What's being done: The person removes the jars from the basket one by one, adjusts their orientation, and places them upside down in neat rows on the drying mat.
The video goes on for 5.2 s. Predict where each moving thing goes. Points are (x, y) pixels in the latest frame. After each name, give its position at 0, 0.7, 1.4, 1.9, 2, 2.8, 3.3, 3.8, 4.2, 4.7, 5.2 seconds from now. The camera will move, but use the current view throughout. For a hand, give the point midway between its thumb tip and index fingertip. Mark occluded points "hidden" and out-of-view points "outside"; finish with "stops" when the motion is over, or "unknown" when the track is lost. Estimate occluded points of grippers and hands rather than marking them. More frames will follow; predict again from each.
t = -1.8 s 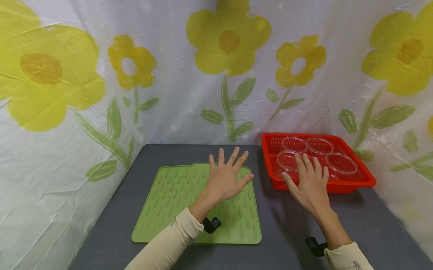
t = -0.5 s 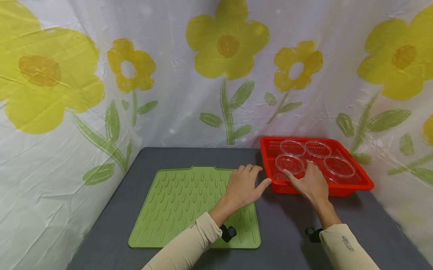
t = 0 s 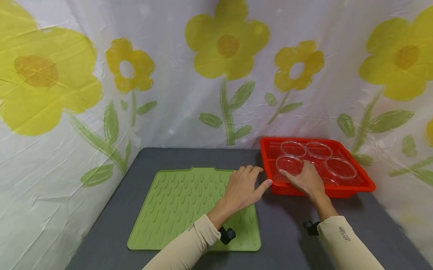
clear plastic jar: (287, 171) (288, 169) (291, 158) (280, 169) (277, 172) (268, 177) (259, 173) (258, 171) (258, 171) (256, 172) (256, 177)
left hand: (262, 176) (262, 176) (257, 169) (263, 169) (264, 169) (260, 173) (252, 169) (243, 164) (242, 164) (236, 165) (232, 167)
right hand: (287, 166) (288, 164) (290, 152) (278, 162) (276, 165) (267, 172) (267, 171) (264, 173) (263, 173) (261, 174) (257, 180)

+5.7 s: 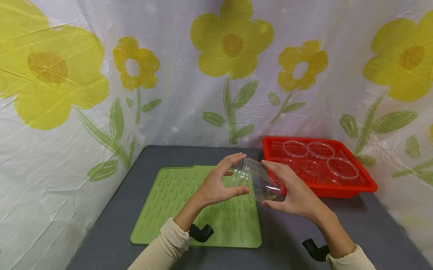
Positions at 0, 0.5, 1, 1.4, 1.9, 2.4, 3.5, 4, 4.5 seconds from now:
clear plastic jar: (258, 180) (258, 181) (257, 182) (253, 178) (251, 175) (252, 176) (250, 181) (251, 186) (251, 187)
left hand: (244, 171) (242, 172) (240, 173) (234, 172) (228, 169) (229, 171) (238, 181) (246, 188) (248, 190)

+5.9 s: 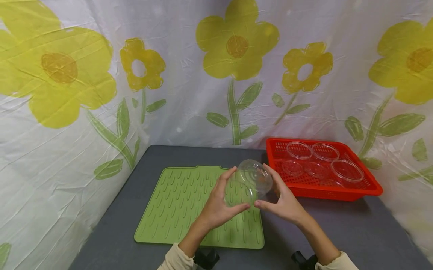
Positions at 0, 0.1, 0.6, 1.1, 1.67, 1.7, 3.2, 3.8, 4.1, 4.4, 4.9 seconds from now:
clear plastic jar: (248, 184) (248, 185) (248, 186) (247, 185) (246, 184) (246, 184) (204, 174) (185, 174) (180, 172) (177, 174) (176, 174)
left hand: (239, 186) (239, 186) (237, 188) (228, 187) (193, 184) (191, 185) (180, 208) stops
right hand: (255, 182) (253, 183) (248, 184) (248, 182) (247, 181) (247, 181) (205, 171) (186, 168) (179, 166) (177, 167) (176, 167)

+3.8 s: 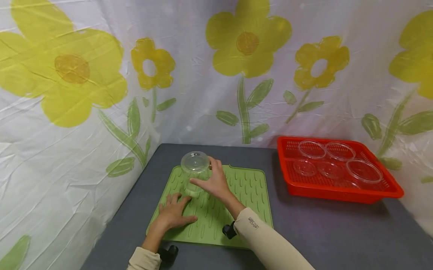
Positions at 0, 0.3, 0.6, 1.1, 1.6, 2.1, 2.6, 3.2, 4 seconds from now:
clear plastic jar: (195, 173) (189, 171) (187, 173) stops
right hand: (195, 167) (189, 164) (187, 166) (185, 166) (185, 166) (189, 168) (202, 175) (208, 176) (222, 174)

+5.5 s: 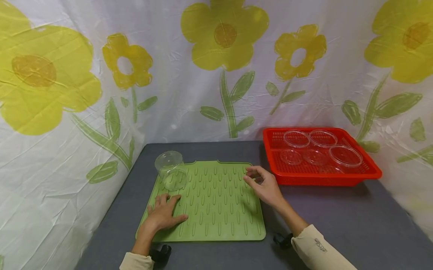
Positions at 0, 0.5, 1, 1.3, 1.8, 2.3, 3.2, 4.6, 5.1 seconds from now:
right hand: (241, 173) (252, 172) (272, 164) (288, 162) (312, 163) (349, 157) (349, 153) (343, 159) (345, 153)

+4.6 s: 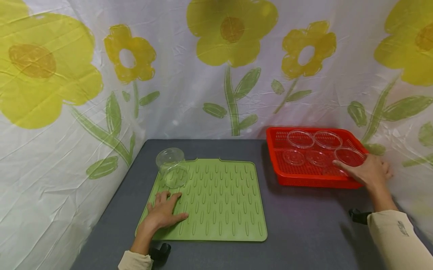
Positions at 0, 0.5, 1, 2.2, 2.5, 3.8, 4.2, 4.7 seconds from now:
clear plastic jar: (343, 164) (346, 163) (347, 161) (352, 153) (353, 150) (300, 167) (278, 174) (257, 180)
left hand: (181, 202) (181, 203) (181, 203) (181, 203) (181, 203) (219, 185) (237, 183) (248, 182)
right hand: (348, 161) (350, 155) (351, 153) (357, 142) (358, 140) (298, 157) (274, 165) (255, 173)

